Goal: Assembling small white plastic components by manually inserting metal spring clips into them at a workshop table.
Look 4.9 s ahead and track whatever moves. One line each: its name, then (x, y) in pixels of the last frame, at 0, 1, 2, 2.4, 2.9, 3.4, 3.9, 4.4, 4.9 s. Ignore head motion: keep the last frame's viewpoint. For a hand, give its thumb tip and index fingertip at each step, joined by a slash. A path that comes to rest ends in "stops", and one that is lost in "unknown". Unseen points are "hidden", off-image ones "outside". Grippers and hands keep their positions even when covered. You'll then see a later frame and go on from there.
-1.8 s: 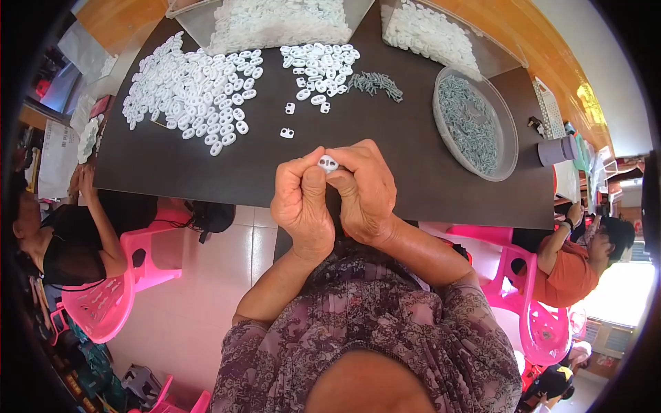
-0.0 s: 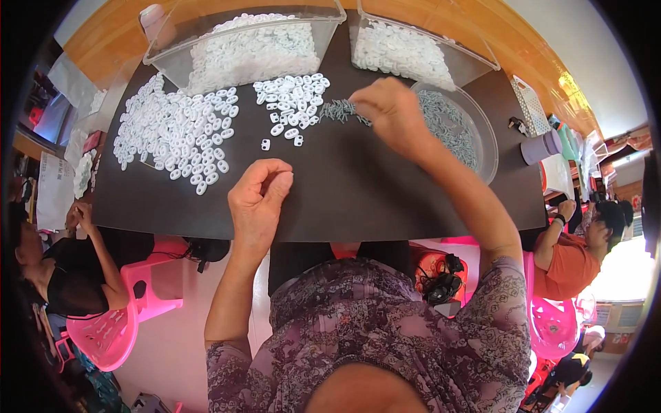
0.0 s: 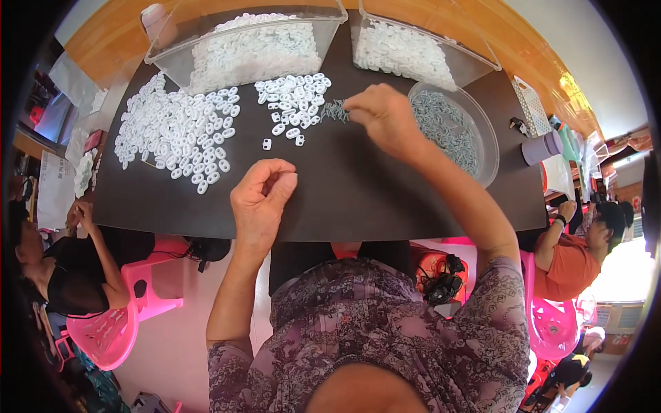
small metal spring: hidden hidden hidden hidden (315, 173) (308, 188) (301, 188) (303, 185) (294, 184)
left hand: (289, 179)/(287, 171) (300, 185)/(298, 181) (288, 180)/(291, 172) (289, 180)/(293, 173) (296, 183)/(299, 176) (300, 189)/(303, 184) (296, 188)/(299, 185) (294, 186)/(299, 181) (286, 187)/(289, 181)
right hand: (356, 107)/(350, 99) (336, 122)/(339, 121) (331, 131)/(334, 128) (333, 128)/(337, 127) (324, 174)/(326, 167) (313, 191)/(316, 181) (307, 187)/(309, 178) (313, 185)/(313, 181) (309, 179)/(307, 176)

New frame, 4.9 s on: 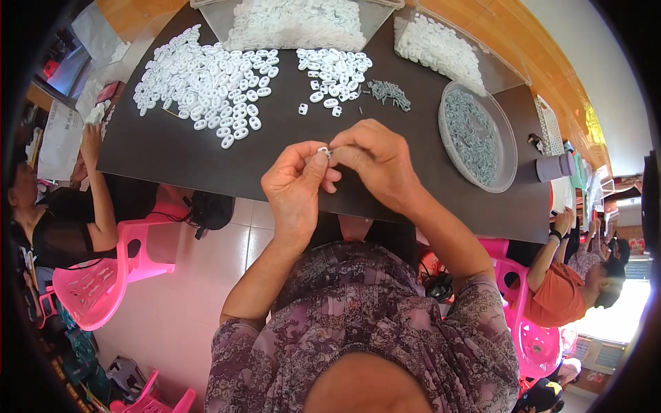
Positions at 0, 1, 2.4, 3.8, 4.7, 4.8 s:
white oval cord lock shell: (330, 103) (336, 121) (328, 141) (333, 150) stops
right hand: (346, 148)/(345, 145) (342, 123)/(341, 114) (338, 142)/(336, 133) (339, 161)/(342, 144) (337, 167)/(336, 141) (335, 169)/(337, 144)

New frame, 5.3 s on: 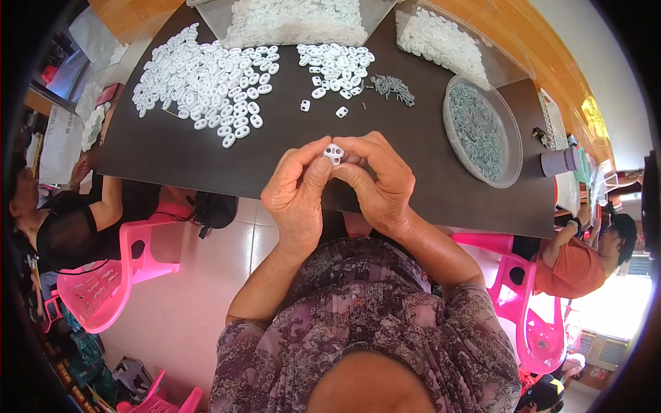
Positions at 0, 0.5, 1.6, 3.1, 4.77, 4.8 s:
white oval cord lock shell: (334, 152) (331, 153) (328, 160) (392, 60) hidden hidden
white plastic cord lock insert: (305, 105) (305, 105) (305, 105) hidden (325, 130) (323, 129)
left hand: (325, 159)/(325, 141) (321, 156)/(324, 145) (316, 166)/(316, 152) (305, 113)/(303, 107) (323, 130)/(325, 129) (323, 130)/(325, 128)
right hand: (339, 167)/(341, 145) (337, 165)/(338, 143) (332, 167)/(337, 149) (396, 66)/(400, 51) (364, 107)/(369, 108) (365, 107)/(369, 108)

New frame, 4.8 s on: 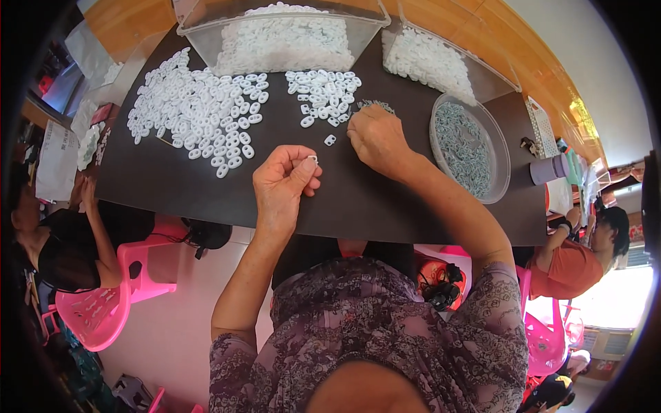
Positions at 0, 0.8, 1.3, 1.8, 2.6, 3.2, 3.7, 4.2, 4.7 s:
white plastic cord lock insert: (312, 159) (334, 176) (331, 181) (324, 179) (304, 169) (297, 167) (309, 171) stops
small metal spring: hidden (341, 178) (336, 181) (329, 180) (311, 167) (304, 164) (316, 168) (320, 171) hidden
white oval cord lock shell: (307, 121) (307, 121) (307, 121) (307, 121) (307, 121) (305, 127) (327, 155) (325, 161) (321, 166)
left hand: (312, 158)/(314, 156) (333, 175)/(337, 172) (331, 180)/(334, 179) (323, 177)/(327, 177) (301, 169)/(306, 167) (295, 167)/(299, 163) (308, 172)/(310, 160) (317, 174)/(318, 165) (314, 175)/(314, 164)
right hand: (353, 132)/(357, 133) (350, 176)/(349, 170) (342, 178)/(342, 172) (337, 178)/(335, 172) (326, 144)/(324, 139) (317, 124)/(309, 121) (334, 150)/(327, 145) (332, 155)/(326, 151) (330, 160)/(326, 157)

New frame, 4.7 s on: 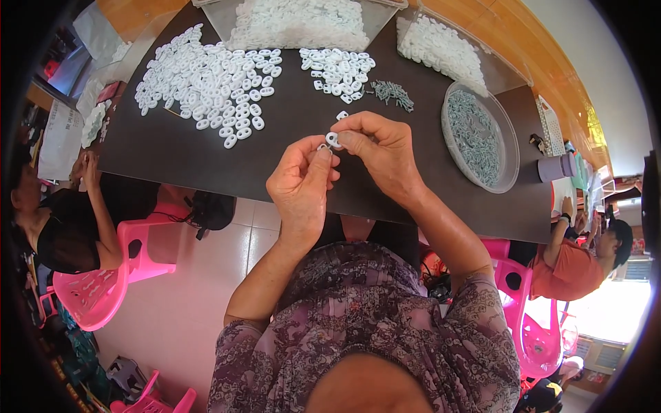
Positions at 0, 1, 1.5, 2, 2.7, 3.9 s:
white plastic cord lock insert: (323, 149) (336, 154) (339, 158) (336, 162) (338, 165) (336, 170)
white oval cord lock shell: (334, 140) (338, 146) (341, 151) (336, 153) (338, 157) (336, 162)
left hand: (325, 150)/(326, 139) (326, 149)/(329, 136) (330, 153)/(331, 139) (328, 154)/(328, 141) (326, 163)/(326, 149) (324, 164)/(325, 148)
right hand: (343, 135)/(338, 133) (346, 160)/(341, 138) (348, 165)/(344, 142) (341, 171)/(341, 143) (339, 171)/(342, 149) (342, 175)/(341, 152)

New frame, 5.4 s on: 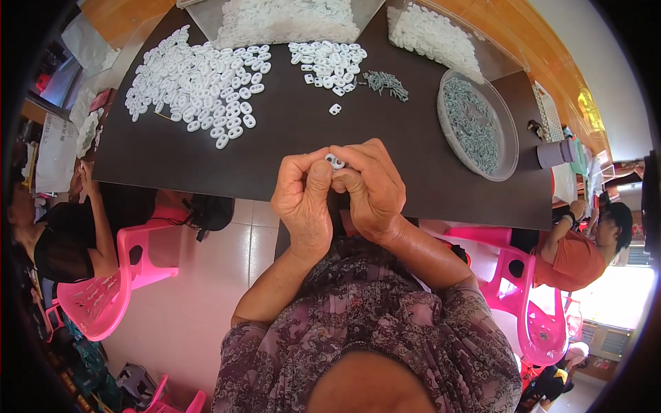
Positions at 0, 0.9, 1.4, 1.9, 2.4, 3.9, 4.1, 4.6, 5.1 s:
white plastic cord lock insert: (336, 108) (336, 108) (336, 108) (336, 108) (336, 108) (335, 132) stops
left hand: (322, 165)/(326, 156) (323, 161)/(325, 145) (323, 172)/(326, 156) (329, 176)/(328, 159) (328, 162)/(331, 143) (331, 140)/(332, 126) (330, 140)/(331, 128) stops
right hand: (335, 171)/(339, 150) (334, 166)/(341, 147) (333, 174)/(342, 156) (336, 175)/(344, 162) (348, 163)/(348, 151) (373, 81)/(361, 81) (380, 81)/(370, 79) (371, 89)/(368, 87) (366, 84)/(369, 81)

